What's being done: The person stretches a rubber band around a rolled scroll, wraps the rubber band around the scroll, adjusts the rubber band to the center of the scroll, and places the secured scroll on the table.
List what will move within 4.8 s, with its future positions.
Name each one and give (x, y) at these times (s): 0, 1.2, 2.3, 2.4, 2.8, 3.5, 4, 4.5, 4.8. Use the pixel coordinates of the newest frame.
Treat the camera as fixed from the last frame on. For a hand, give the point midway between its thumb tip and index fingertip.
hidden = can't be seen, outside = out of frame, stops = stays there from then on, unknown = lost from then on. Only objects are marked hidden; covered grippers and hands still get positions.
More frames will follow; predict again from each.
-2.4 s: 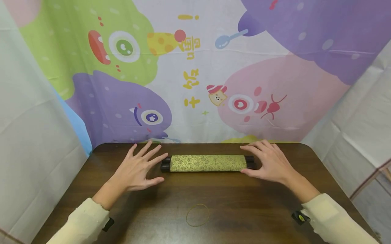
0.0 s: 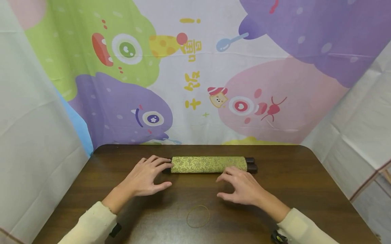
yellow rubber band: (199, 216) (199, 216) (198, 216) (198, 216) (198, 217) (199, 217) (202, 214) (205, 208) (210, 202)
right hand: (214, 185) (207, 204) (206, 203) (206, 203) (207, 204) (208, 203) (207, 199) (209, 194) (211, 187)

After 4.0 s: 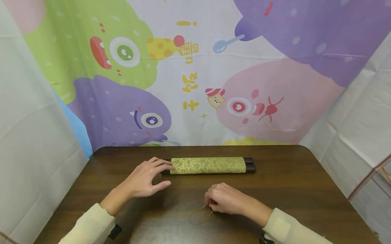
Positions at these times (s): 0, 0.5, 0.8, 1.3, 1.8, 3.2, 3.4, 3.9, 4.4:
yellow rubber band: (201, 215) (205, 208) (209, 202) (219, 186) (225, 176) (232, 169) (229, 171) (230, 172) (232, 169)
right hand: (206, 200) (208, 194) (210, 188) (217, 176) (222, 169) (229, 160) (230, 161) (231, 160) (233, 157)

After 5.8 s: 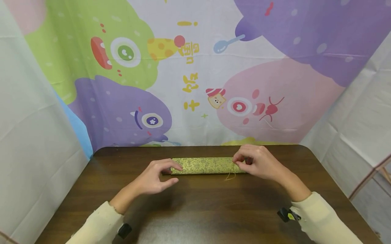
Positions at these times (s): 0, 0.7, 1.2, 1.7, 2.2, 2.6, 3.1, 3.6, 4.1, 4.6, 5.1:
yellow rubber band: (232, 172) (234, 167) (234, 169) (228, 169) (229, 170) (230, 160) (232, 161) (233, 163) (234, 166) (229, 170) (224, 171)
left hand: (180, 173) (179, 173) (182, 173) (183, 174) (182, 174) (182, 174) (182, 174) (183, 174) (185, 173) (189, 172) (192, 172)
right hand: (231, 161) (234, 158) (230, 159) (229, 160) (229, 158) (229, 158) (232, 161) (229, 158) (227, 156) (224, 159) (222, 160)

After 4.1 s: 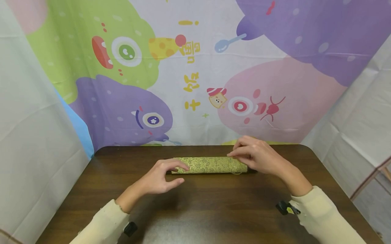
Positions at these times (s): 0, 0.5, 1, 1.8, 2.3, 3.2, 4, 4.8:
yellow rubber band: (235, 166) (230, 169) (225, 171) (222, 172) (218, 172) (210, 172) (207, 169) (207, 170)
left hand: (186, 173) (190, 172) (193, 172) (200, 172) (203, 171) (207, 173) stops
right hand: (228, 156) (225, 158) (223, 160) (219, 162) (216, 163) (210, 164) (207, 161) (207, 162)

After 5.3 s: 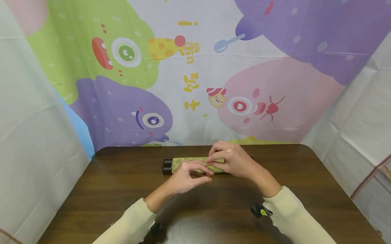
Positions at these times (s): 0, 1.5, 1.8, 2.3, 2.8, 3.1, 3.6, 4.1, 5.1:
left hand: (209, 175) (208, 175) (209, 176) (211, 179) (212, 184) (216, 190) (215, 189) (215, 185) (215, 191)
right hand: (204, 162) (206, 159) (206, 159) (204, 157) (203, 155) (204, 153) (205, 152) (203, 153) (203, 154)

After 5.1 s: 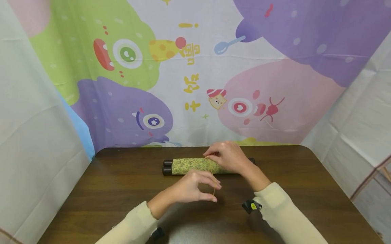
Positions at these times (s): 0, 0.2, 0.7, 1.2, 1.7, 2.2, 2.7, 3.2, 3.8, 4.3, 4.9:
yellow rubber band: (211, 176) (210, 177) (208, 178) (210, 179) (207, 181) (204, 180) (197, 174) (195, 174) (188, 174) (180, 173) (177, 173)
left hand: (215, 191) (214, 191) (214, 187) (215, 186) (213, 182) (211, 179) (204, 170) (202, 171) (196, 171) (189, 171) (185, 170)
right hand: (203, 155) (203, 155) (204, 156) (204, 157) (205, 157) (207, 154) (212, 155) (214, 155) (217, 157) (224, 157) (228, 156)

